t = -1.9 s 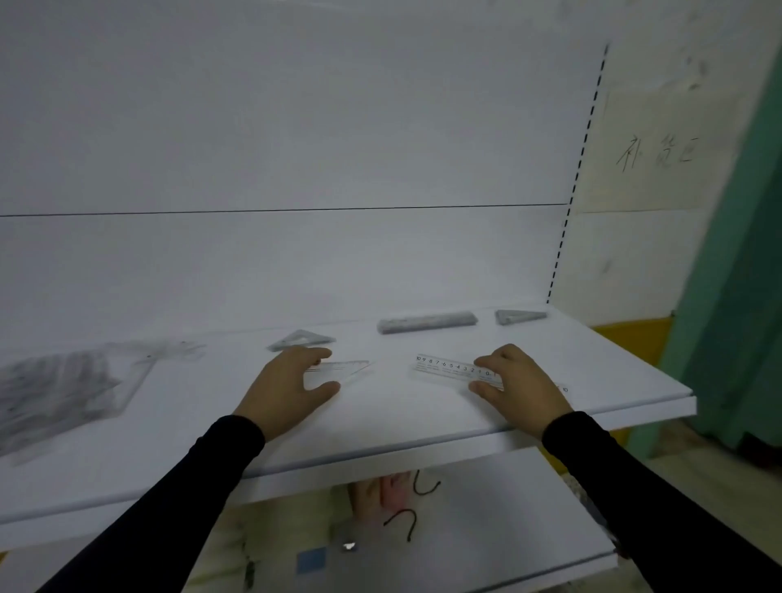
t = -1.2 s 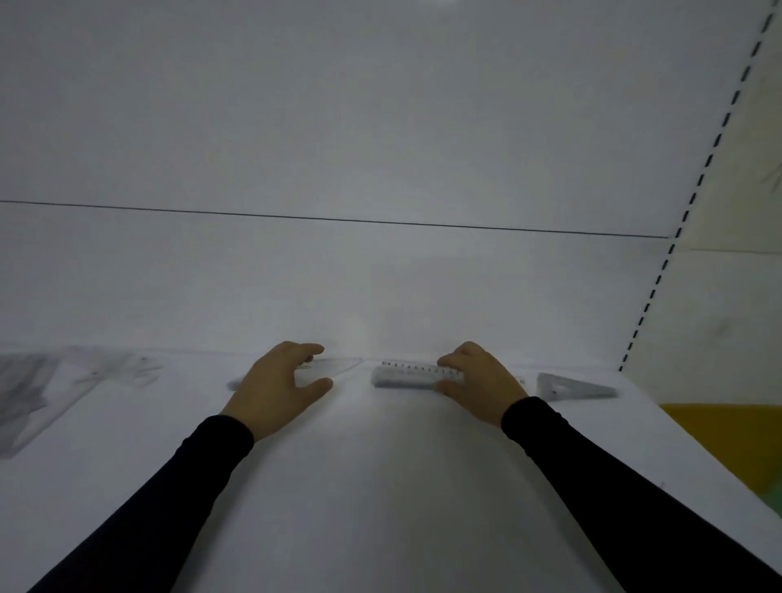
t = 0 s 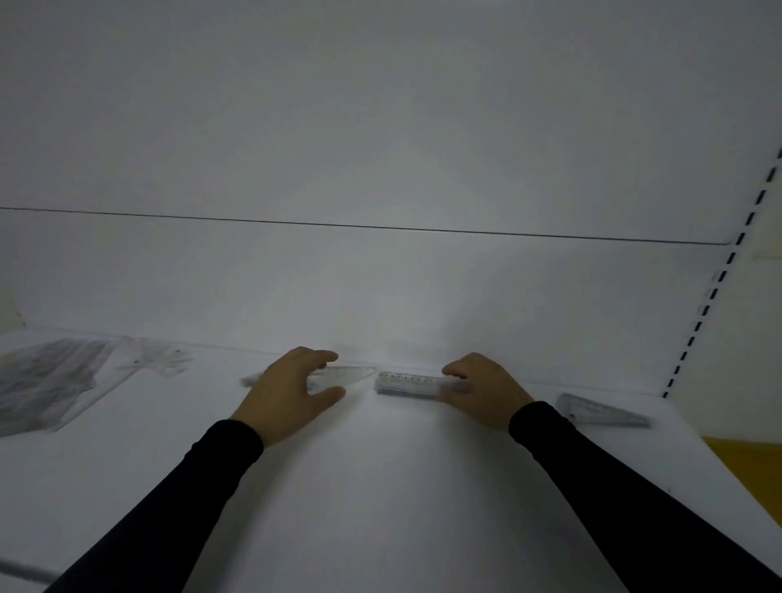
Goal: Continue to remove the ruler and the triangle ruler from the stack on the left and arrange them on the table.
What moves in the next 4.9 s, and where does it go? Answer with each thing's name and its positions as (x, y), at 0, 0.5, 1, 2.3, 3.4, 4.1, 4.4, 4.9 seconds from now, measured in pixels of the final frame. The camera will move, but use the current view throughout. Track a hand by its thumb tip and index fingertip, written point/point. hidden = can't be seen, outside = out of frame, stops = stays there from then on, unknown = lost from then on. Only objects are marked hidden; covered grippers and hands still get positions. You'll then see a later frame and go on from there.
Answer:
clear narrow triangle ruler: (340, 378) (548, 384) (615, 414) (627, 423) hidden hidden hidden hidden
left hand: (342, 389)/(338, 353) (549, 394)/(541, 360) (606, 423)/(595, 388) (501, 427)/(465, 376) outside outside outside outside
right hand: (439, 390)/(444, 376) (646, 467)/(685, 427) (670, 491)/(697, 447) (597, 453)/(581, 391) outside outside/(1, 406) outside outside

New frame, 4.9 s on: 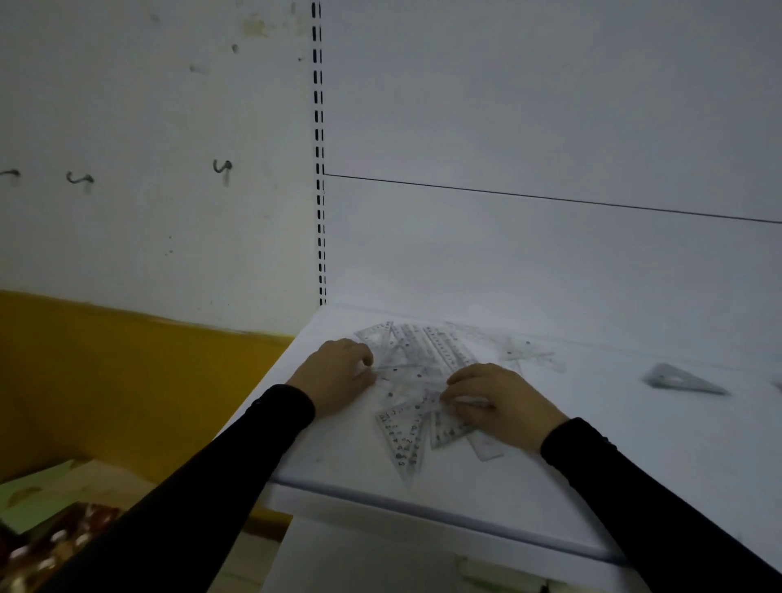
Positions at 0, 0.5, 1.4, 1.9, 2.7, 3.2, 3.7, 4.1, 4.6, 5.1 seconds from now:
clear plastic triangle ruler: hidden (484, 368) (494, 360) (489, 358) (442, 350) (455, 353) (483, 375) (547, 393) outside outside
clear straight ruler: hidden hidden hidden hidden (340, 361) (350, 342) (381, 337) (432, 315) (697, 389) outside
left hand: (374, 371)/(366, 368) (383, 379)/(375, 373) (426, 335)/(414, 321) (394, 329)/(388, 324) (328, 365)/(330, 342) (311, 345)/(315, 335) (355, 342)/(340, 337) (413, 330)/(404, 308) (679, 400)/(659, 369) outside
right hand: (450, 405)/(442, 400) (482, 373)/(479, 363) (496, 363)/(497, 347) (490, 364)/(490, 350) (445, 362)/(444, 348) (457, 362)/(457, 350) (487, 392)/(485, 377) (558, 415)/(558, 398) outside outside

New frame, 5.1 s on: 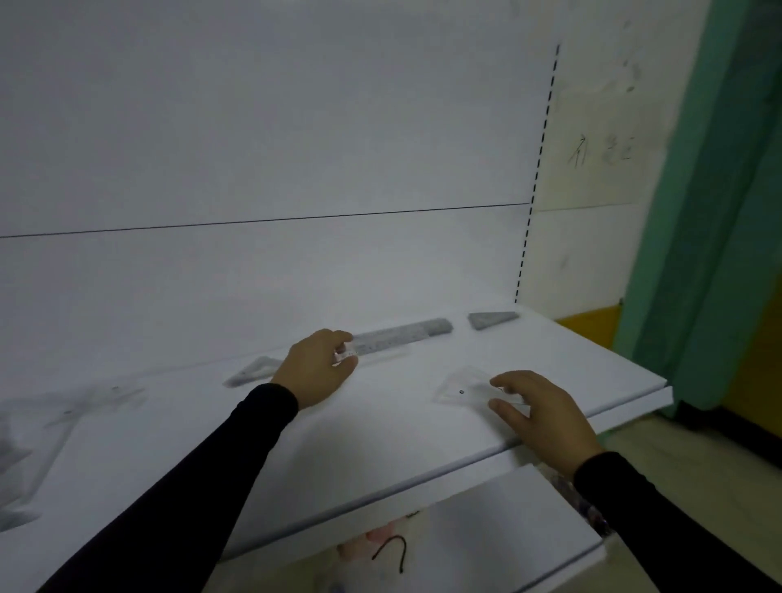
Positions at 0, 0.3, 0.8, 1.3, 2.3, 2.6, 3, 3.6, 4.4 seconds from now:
clear plastic triangle ruler: (475, 390) (488, 352) (497, 319) stops
clear straight ruler: (381, 342) (398, 326) (402, 332) stops
left hand: (353, 355)/(350, 337) (388, 327)/(384, 314) (399, 333)/(393, 322) (463, 355)/(423, 344) (461, 348)/(390, 350) (369, 408)/(294, 401) outside outside outside
right hand: (492, 401)/(489, 387) (502, 358)/(500, 346) (507, 324)/(502, 314) (502, 314)/(491, 309) (490, 327)/(457, 310) (448, 360)/(400, 338) (264, 469)/(235, 419) outside outside

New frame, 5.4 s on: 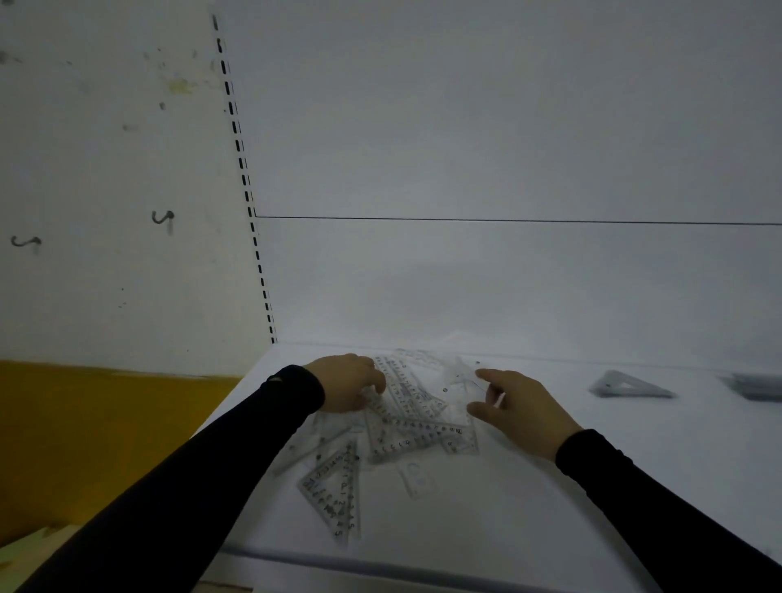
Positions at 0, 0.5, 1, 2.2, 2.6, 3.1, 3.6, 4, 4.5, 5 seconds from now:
clear plastic triangle ruler: (464, 384) (459, 385) (470, 383) (588, 426) outside outside outside outside outside outside
clear straight ruler with black numbers: (415, 424) (412, 420) (421, 410) (463, 382) (612, 406) outside outside outside outside outside
left hand: (366, 398)/(379, 388) (381, 406)/(378, 392) (393, 405)/(386, 389) (459, 389)/(462, 360) (607, 411)/(599, 378) outside outside outside outside outside
right hand: (467, 399)/(474, 364) (466, 397)/(471, 364) (478, 396)/(484, 365) (608, 449)/(623, 412) outside outside outside outside outside outside

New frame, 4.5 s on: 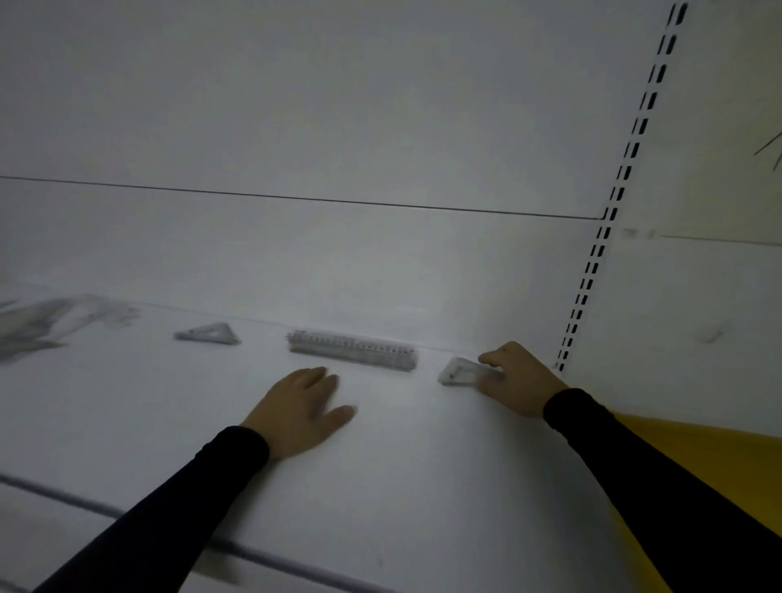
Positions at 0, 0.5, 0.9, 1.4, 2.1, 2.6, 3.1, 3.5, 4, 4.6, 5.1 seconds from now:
clear straight ruler with faint markings: hidden hidden hidden hidden hidden hidden hidden hidden (46, 305) (50, 285) (35, 296)
left hand: (355, 411)/(335, 372) (351, 405)/(334, 373) (204, 407)/(207, 366) outside outside outside outside outside outside outside outside
right hand: (474, 383)/(485, 379) (447, 389)/(459, 353) (327, 407)/(341, 353) (16, 422)/(87, 355) outside/(26, 307) (59, 318)/(83, 319) outside/(7, 304) outside/(21, 302) (42, 310)/(47, 307) (51, 284)/(52, 284) (24, 303)/(48, 288)

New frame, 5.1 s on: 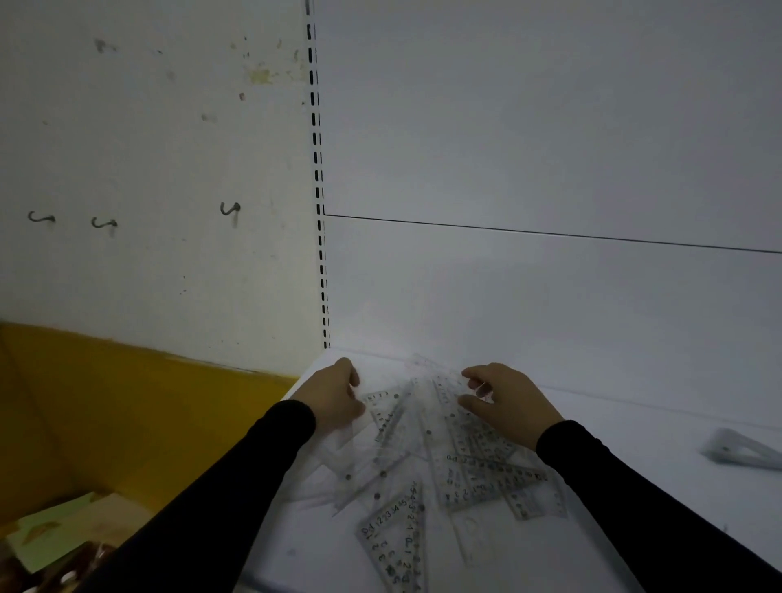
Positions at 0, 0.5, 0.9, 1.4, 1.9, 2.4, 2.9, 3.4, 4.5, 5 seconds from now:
clear straight ruler with faint markings: (458, 381) (468, 386) (533, 412) (739, 488) outside outside outside outside outside outside
small clear triangle ruler: (352, 418) (341, 408) (403, 383) (609, 439) (772, 485) (739, 446) (761, 453) stops
left hand: (363, 401)/(356, 385) (330, 377)/(345, 353) (397, 385)/(390, 348) (629, 461)/(599, 410) outside/(763, 476) (775, 457)/(731, 451) outside/(777, 449) outside outside outside
right hand: (459, 394)/(461, 369) (459, 398)/(462, 373) (531, 434)/(535, 403) outside outside outside outside outside outside outside/(742, 506)

